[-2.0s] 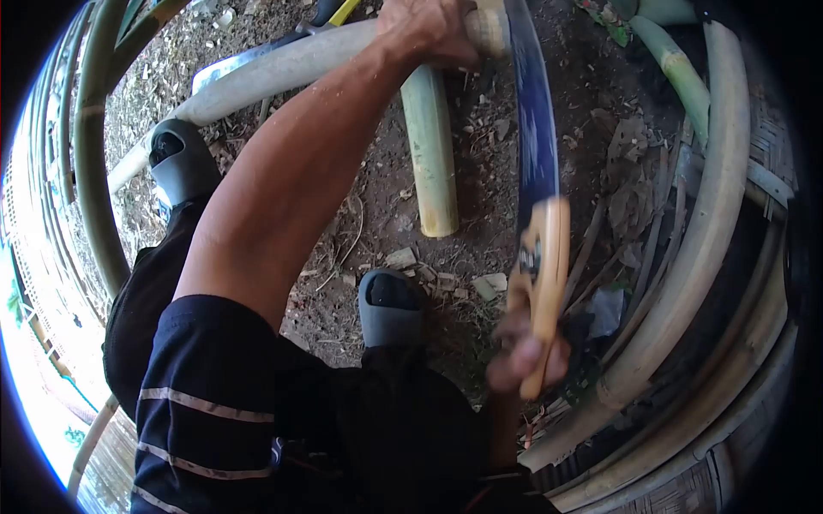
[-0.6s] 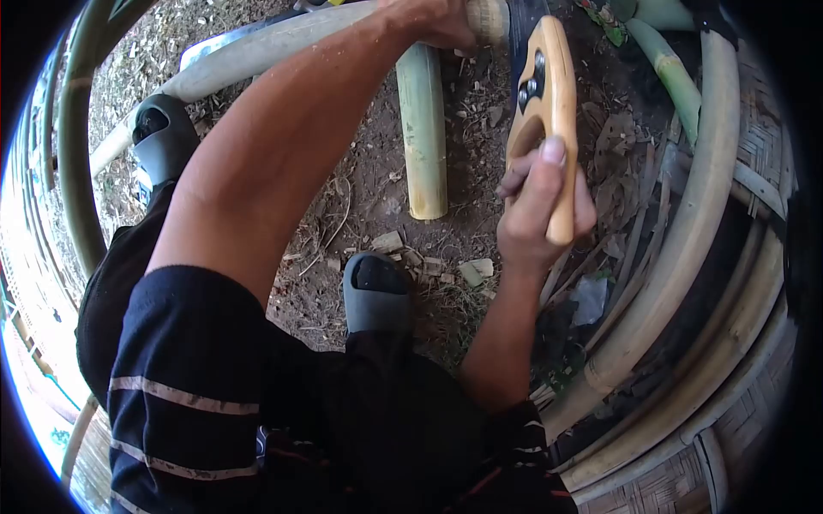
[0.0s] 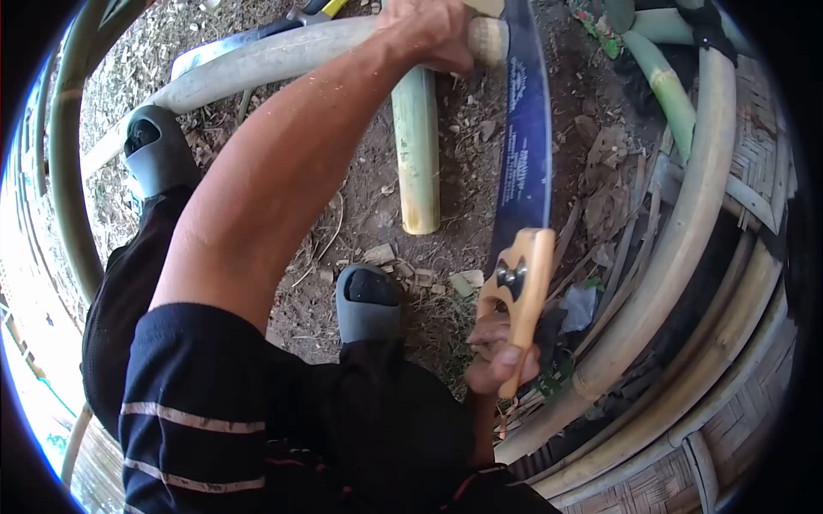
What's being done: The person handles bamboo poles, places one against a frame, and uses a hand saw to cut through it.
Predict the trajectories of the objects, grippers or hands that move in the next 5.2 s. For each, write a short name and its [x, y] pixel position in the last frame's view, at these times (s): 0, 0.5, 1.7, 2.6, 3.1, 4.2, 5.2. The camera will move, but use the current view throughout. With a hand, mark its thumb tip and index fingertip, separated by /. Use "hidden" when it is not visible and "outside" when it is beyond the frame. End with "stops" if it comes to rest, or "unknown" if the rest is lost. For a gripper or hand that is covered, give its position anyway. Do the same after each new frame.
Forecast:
hand saw with blue blade and wooden handle: [526, 199] [524, 171] [516, 204] [518, 139] [518, 38] [502, 191] [523, 49]
left hand: [456, 55]/[439, 28] [456, 50]/[448, 24] [458, 54]/[440, 21] [454, 48]/[436, 19] [457, 59]/[432, 23] [453, 53]/[437, 11] [464, 54]/[445, 15]
right hand: [515, 345]/[490, 337] [496, 332]/[515, 322] [503, 330]/[484, 315] [507, 295]/[485, 288] [520, 152]/[511, 156] [487, 312]/[473, 308] [500, 185]/[491, 197]

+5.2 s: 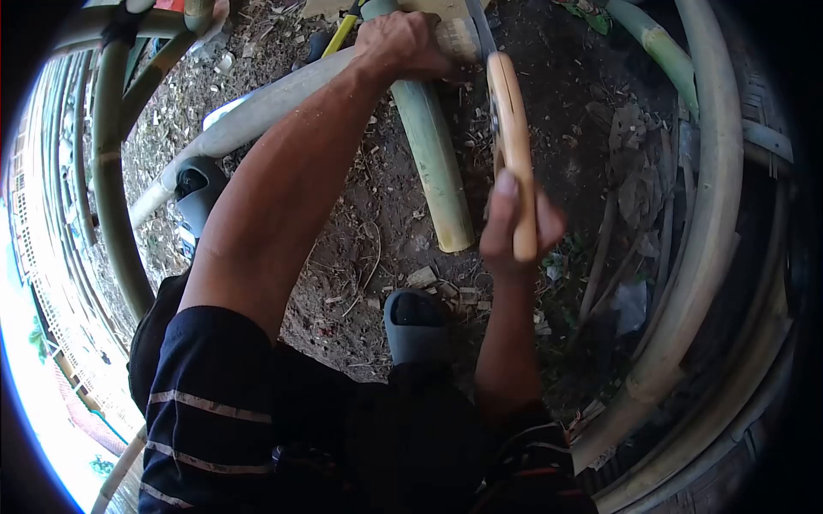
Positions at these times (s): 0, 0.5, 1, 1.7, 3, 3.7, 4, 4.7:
hand saw with blue blade and wooden handle: [490, 49] [482, 37] [500, 109] [485, 26] [492, 46] [493, 151] [504, 119] [522, 155]
left hand: [454, 69]/[428, 36] [447, 61]/[422, 28] [445, 51]/[423, 23] [442, 52]/[413, 16] [442, 60]/[420, 17] [433, 58]/[410, 22] [437, 52]/[416, 15] [440, 69]/[424, 23]
right hand: [502, 186]/[500, 201] [500, 187]/[500, 205] [511, 264]/[502, 264] [505, 152]/[500, 174] [500, 181]/[500, 193] [507, 312]/[500, 308] [541, 284]/[532, 283] [559, 322]/[541, 316]

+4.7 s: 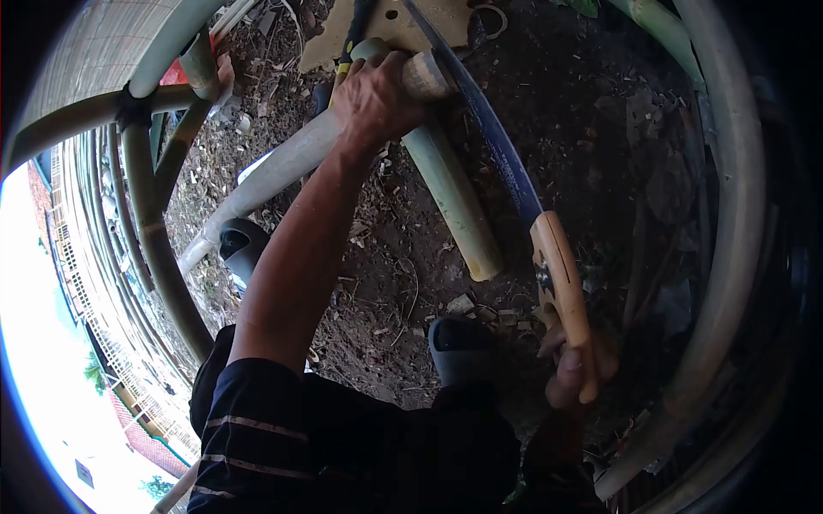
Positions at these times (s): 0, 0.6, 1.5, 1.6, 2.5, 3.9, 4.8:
hand saw with blue blade and wooden handle: [519, 186] [571, 218] [534, 231] [541, 230] [540, 228] [496, 161] [559, 235]
long pale dry bamboo pole: [283, 166] [248, 150] [285, 201] [297, 195] [286, 178] [276, 185] [324, 178]
left hand: [434, 104]/[407, 61] [336, 117]/[282, 69] [404, 143]/[377, 110] [452, 90]/[432, 90] [458, 82]/[427, 77] [444, 77]/[413, 92] [488, 128]/[476, 84]
right hand: [566, 356]/[556, 345] [591, 395]/[579, 360] [555, 389]/[553, 370] [566, 386]/[556, 370] [559, 382]/[560, 361] [531, 319]/[533, 311] [551, 378]/[552, 353]

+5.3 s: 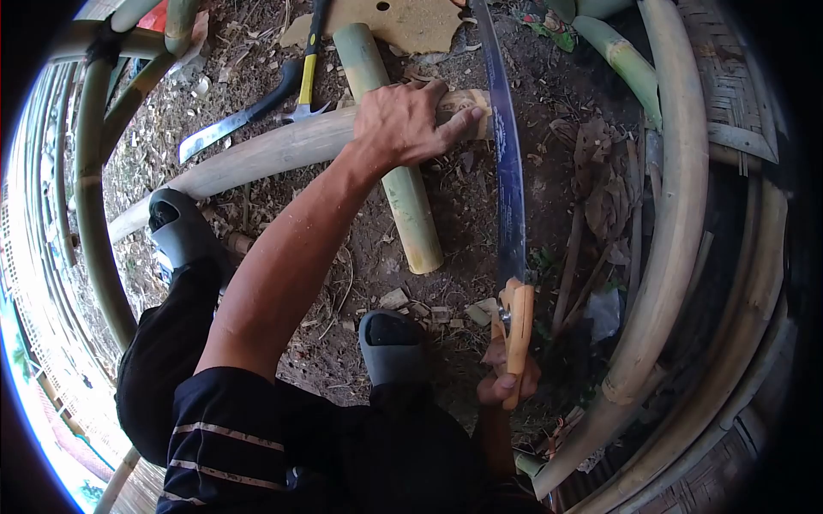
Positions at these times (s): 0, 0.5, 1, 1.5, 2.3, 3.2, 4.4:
hand saw with blue blade and wooden handle: [512, 238] [510, 260] [526, 268] [521, 252] [519, 248] [498, 111] [503, 127]
long pale dry bamboo pole: [282, 149] [277, 146] [271, 146] [269, 144] [271, 143] [265, 140] [267, 137]
left hand: [483, 114]/[439, 89] [480, 101]/[432, 94] [475, 99]/[430, 95] [473, 134]/[429, 100] [447, 131]/[430, 95] [444, 109]/[417, 83] [430, 105]/[418, 84]
right hand: [510, 372]/[497, 352] [504, 409]/[496, 389] [518, 396]/[518, 378] [508, 311]/[522, 304] [515, 368]/[504, 360] [519, 263]/[508, 270] [527, 279]/[513, 285]

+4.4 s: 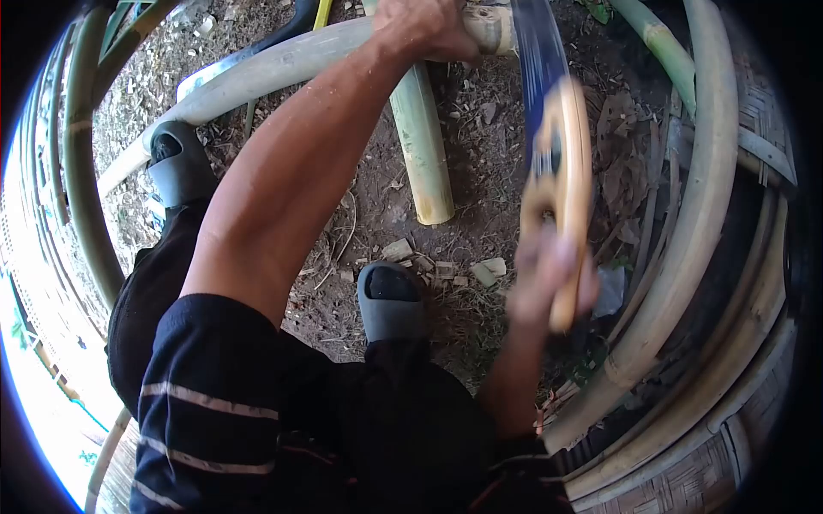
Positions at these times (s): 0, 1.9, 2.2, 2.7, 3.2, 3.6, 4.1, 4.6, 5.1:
hand saw with blue blade and wooden handle: [545, 75] [557, 187] [528, 16] [542, 161] [547, 149] [539, 132] [545, 22] outside [539, 105]
long pale dry bamboo pole: [274, 68] [264, 55] [259, 58] [268, 55] [266, 59] [260, 57] [264, 60] [264, 56] [252, 64]
left hand: [459, 47]/[446, 25] [471, 37]/[442, 7] [464, 39]/[437, 7] [461, 35]/[431, 2] [465, 57]/[434, 18] [462, 53]/[434, 16] [468, 45]/[425, 9] stops
right hand: [558, 238]/[538, 244] [543, 290]/[572, 291] [566, 167]/[539, 184] [541, 298]/[524, 287] [552, 313]/[539, 298] [534, 307]/[526, 296] [553, 178]/[535, 194] [544, 118]/[556, 111] [550, 282]/[532, 264]

